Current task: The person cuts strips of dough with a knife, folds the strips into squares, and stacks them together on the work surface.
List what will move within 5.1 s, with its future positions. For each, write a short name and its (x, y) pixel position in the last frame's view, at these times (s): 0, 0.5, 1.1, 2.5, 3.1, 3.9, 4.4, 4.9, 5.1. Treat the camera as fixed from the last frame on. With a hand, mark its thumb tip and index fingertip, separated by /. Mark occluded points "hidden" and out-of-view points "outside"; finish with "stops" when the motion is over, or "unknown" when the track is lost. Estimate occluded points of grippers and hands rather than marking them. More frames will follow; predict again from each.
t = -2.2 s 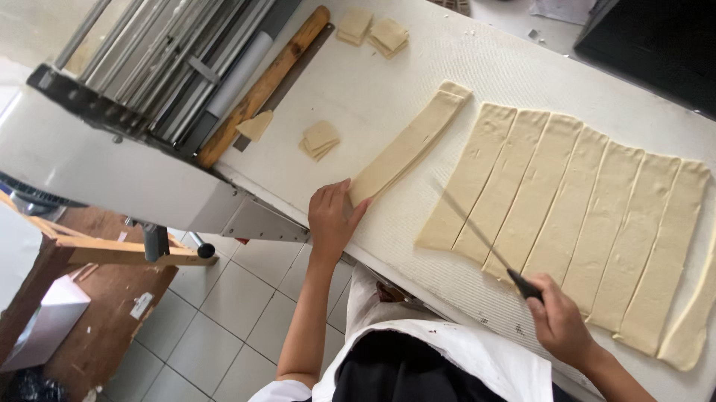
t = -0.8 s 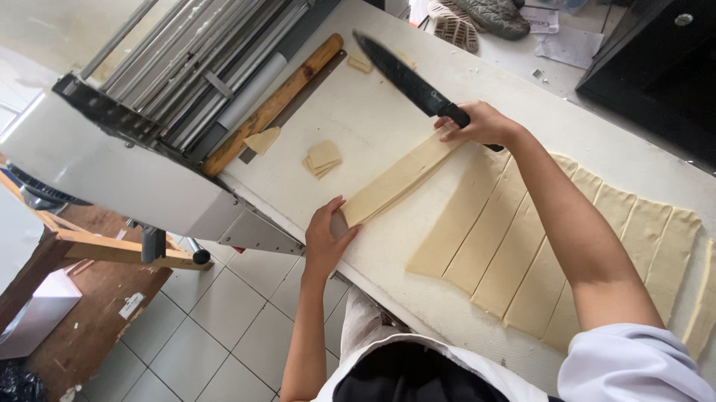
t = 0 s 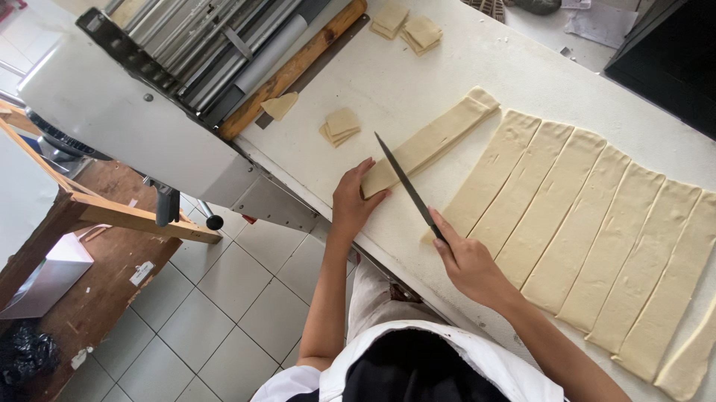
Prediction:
black kitchen knife: (416, 197) (412, 205) (421, 216) (432, 171) (487, 225) (471, 156) (470, 159) (541, 139) (516, 138)
left hand: (389, 192)/(371, 155) (391, 189)/(372, 162) (392, 197)/(367, 161) (418, 165)/(390, 127) (416, 162)/(396, 123) (441, 143)/(425, 103) (440, 139)/(424, 104) (469, 129)/(450, 103) (468, 133)/(449, 108)
right hand: (436, 240)/(432, 204) (433, 248)/(425, 210) (451, 252)/(438, 218) (462, 209)/(448, 178) (519, 258)/(502, 231) (497, 183)/(486, 156) (500, 191)/(488, 162) (560, 163)/(553, 134) (535, 155)/(526, 128)

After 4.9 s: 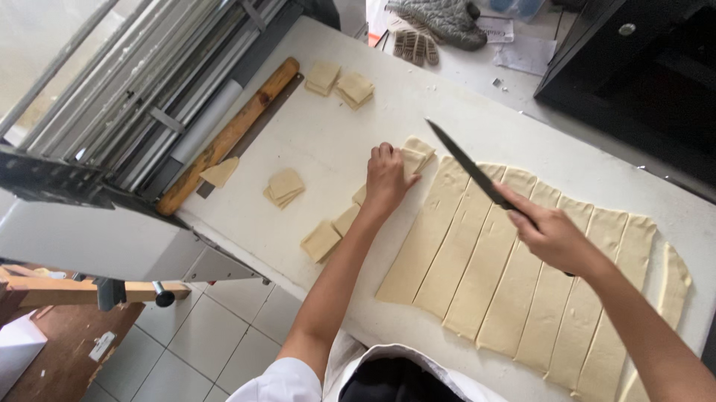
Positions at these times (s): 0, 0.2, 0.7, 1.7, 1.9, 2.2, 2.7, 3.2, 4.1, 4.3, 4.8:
black kitchen knife: (488, 186) (465, 185) (448, 182) (446, 182) (454, 191) (536, 186) (482, 108) (469, 118) stops
white plastic rolling pin: (206, 123) (206, 123) (206, 123) (206, 123) (206, 123) (206, 123) (206, 123) (206, 123) (208, 115) (211, 112) (229, 111)
layered dough square: (320, 241) (320, 241) (320, 241) (320, 241) (320, 241) (320, 241) (320, 241) (320, 241) (307, 154) (311, 154) (271, 159)
left hand: (419, 179)/(397, 156) (420, 182)/(397, 160) (414, 174)/(395, 156) (417, 173)/(399, 156) (418, 172)/(401, 157) (422, 168)/(400, 150) (307, 204)/(293, 188) (293, 204)/(288, 195) (231, 104)/(224, 81) (232, 104)/(227, 85) (238, 115)/(235, 90)
right hand: (506, 218)/(496, 187) (482, 209)/(470, 180) (473, 211)/(458, 187) (470, 210)/(453, 183) (480, 221)/(465, 196) (561, 218)/(549, 186) (515, 139)/(498, 123) (401, 167)/(400, 147) (314, 165)/(322, 140) (331, 153)/(330, 135) (305, 185)/(310, 164)

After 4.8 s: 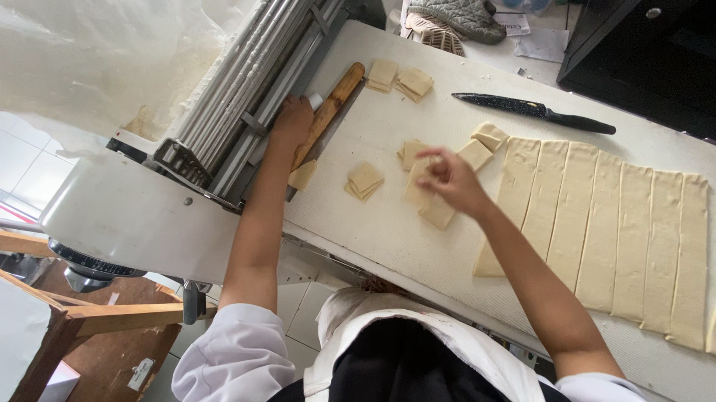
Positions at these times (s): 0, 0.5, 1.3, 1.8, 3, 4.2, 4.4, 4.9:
white plastic rolling pin: (295, 123) (318, 103) (409, 252) (399, 229) (490, 253) (397, 246) (387, 262) (401, 224)
thin flat dough square: (421, 184) (395, 232) (395, 236) (395, 236) (403, 244) (371, 229) stops
left hand: (303, 127)/(300, 102) (313, 109)/(330, 68) (388, 253)/(382, 229) (388, 210)/(387, 180) (418, 255)/(410, 247) (389, 215)/(396, 183) (370, 251)/(371, 220) (391, 204)/(396, 176)
right hand: (418, 183)/(418, 162) (394, 236)/(390, 208) (428, 252)/(427, 243) (411, 222)/(418, 195) (476, 273)/(496, 267) (417, 234)/(425, 205) (401, 274)/(410, 248) (414, 225)/(426, 197)

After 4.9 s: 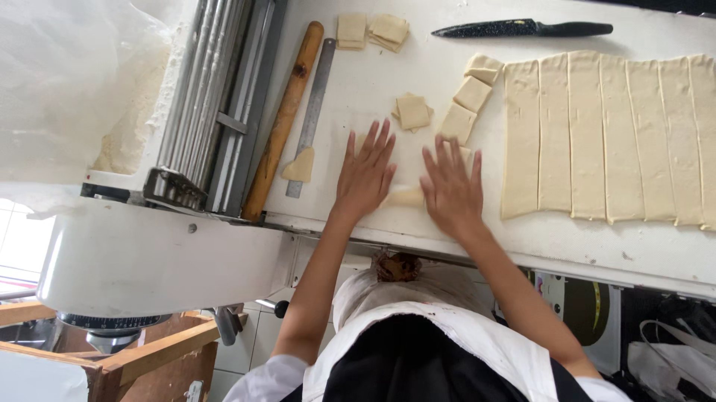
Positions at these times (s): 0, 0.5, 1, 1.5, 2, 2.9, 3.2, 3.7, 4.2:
white plastic rolling pin: (408, 182) (404, 233) (443, 197) (419, 204) stops
fanned stack of dough squares: (363, 148) (363, 148) (363, 148) (363, 148) (363, 148) (352, 148) (365, 149) (409, 136) (427, 79)
layered dough square: (412, 111) (412, 111) (412, 111) (412, 111) (412, 111) (422, 116) (413, 126) hidden hidden
thin flat dough square: (405, 198) (409, 201) (397, 173) (315, 76) (352, 89) stops
left hand: (394, 165)/(390, 134) (400, 195)/(404, 175) (395, 184)/(388, 176) (327, 63)/(317, 64) (363, 122)/(347, 122) (330, 148)/(342, 137) (335, 151)/(345, 141) (373, 136)/(375, 126) (407, 104)/(378, 91)
right hand: (423, 179)/(427, 148) (437, 243)/(425, 223) (482, 225)/(487, 201) (483, 195)/(487, 161) (497, 136)/(494, 110) (428, 106)/(415, 95) (408, 119)/(406, 113) (389, 136)/(379, 124) (411, 80)/(402, 75)

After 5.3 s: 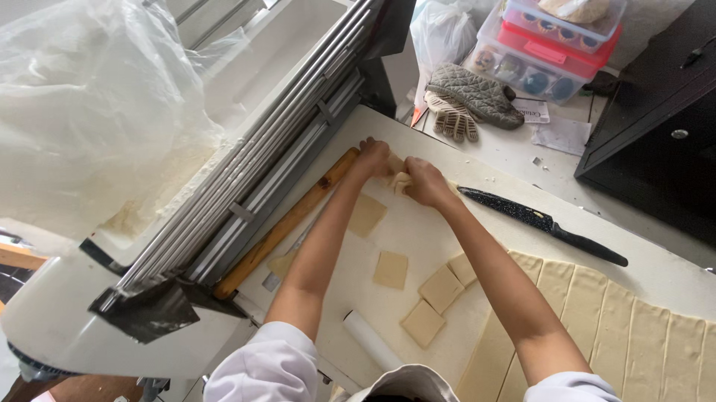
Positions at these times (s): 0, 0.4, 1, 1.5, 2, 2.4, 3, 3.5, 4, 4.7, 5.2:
fanned stack of dough squares: (402, 182) (402, 177) (433, 178) (433, 178) (433, 178) (433, 178) (443, 183) (447, 167) (436, 164) (427, 177) (427, 177)
stack of dough squares: (390, 163) (380, 134) (381, 132) (381, 132) (388, 127) (383, 140) (376, 141) (370, 142) stops
stack of dough squares: hidden hidden (443, 152) (415, 150) (416, 143) (410, 153) (415, 155) (411, 154) (398, 159) stops
single small dough square: (390, 269) (390, 269) (390, 269) (390, 269) (390, 269) (390, 269) (390, 269) (390, 269) (390, 269) (379, 276) (363, 277)
layered dough square: (423, 323) (423, 323) (423, 323) (423, 323) (423, 323) (423, 323) (423, 323) (423, 323) (423, 323) (406, 321) (423, 344)
left hand: (391, 172)/(383, 158) (384, 139)/(376, 130) (418, 143)/(428, 152) (401, 131)/(413, 139) (398, 136)/(393, 112) (384, 135)/(387, 119) (411, 152)/(417, 127) (410, 175)/(420, 152) (390, 164)/(390, 147) (375, 284)/(373, 268) (359, 298)/(348, 283)
right hand: (405, 189)/(407, 169) (400, 185)/(408, 166) (456, 141)/(449, 132) (425, 140)/(419, 135) (427, 132)/(433, 128) (412, 149)/(423, 134) (422, 190)/(445, 173) (432, 170)/(440, 157) (435, 154)/(449, 139) (417, 337)/(400, 308) (430, 358)/(419, 333)

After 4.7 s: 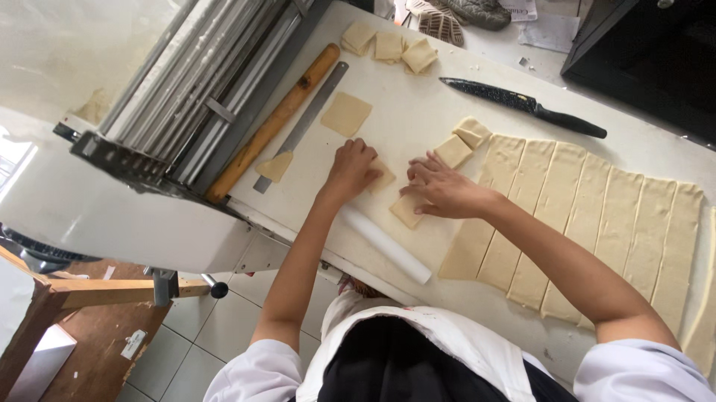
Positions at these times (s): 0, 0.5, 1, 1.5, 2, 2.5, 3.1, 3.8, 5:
single small dough square: (380, 175) (363, 167) (442, 265) (418, 218) hidden hidden hidden hidden hidden
layered dough square: (408, 209) (424, 217) (434, 212) (418, 214) (478, 64) (459, 61) stops
layered dough square: (437, 174) (437, 174) (437, 174) (437, 174) (437, 174) (441, 180) (404, 173) (368, 173) (363, 173)
left hand: (377, 174)/(374, 159) (362, 169)/(350, 159) (443, 273)/(442, 255) (429, 215)/(428, 160) (413, 146)/(392, 113) (442, 177)/(419, 160) (401, 168)/(409, 155) (366, 170)/(371, 166) (351, 165)/(355, 154)
right hand: (419, 216)/(403, 191) (432, 221)/(422, 201) (449, 206)/(432, 184) (438, 190)/(412, 181) (470, 54)/(486, 53) (465, 105)/(477, 91) (438, 177)/(423, 159) (449, 142)/(451, 116) (463, 138)/(473, 126)

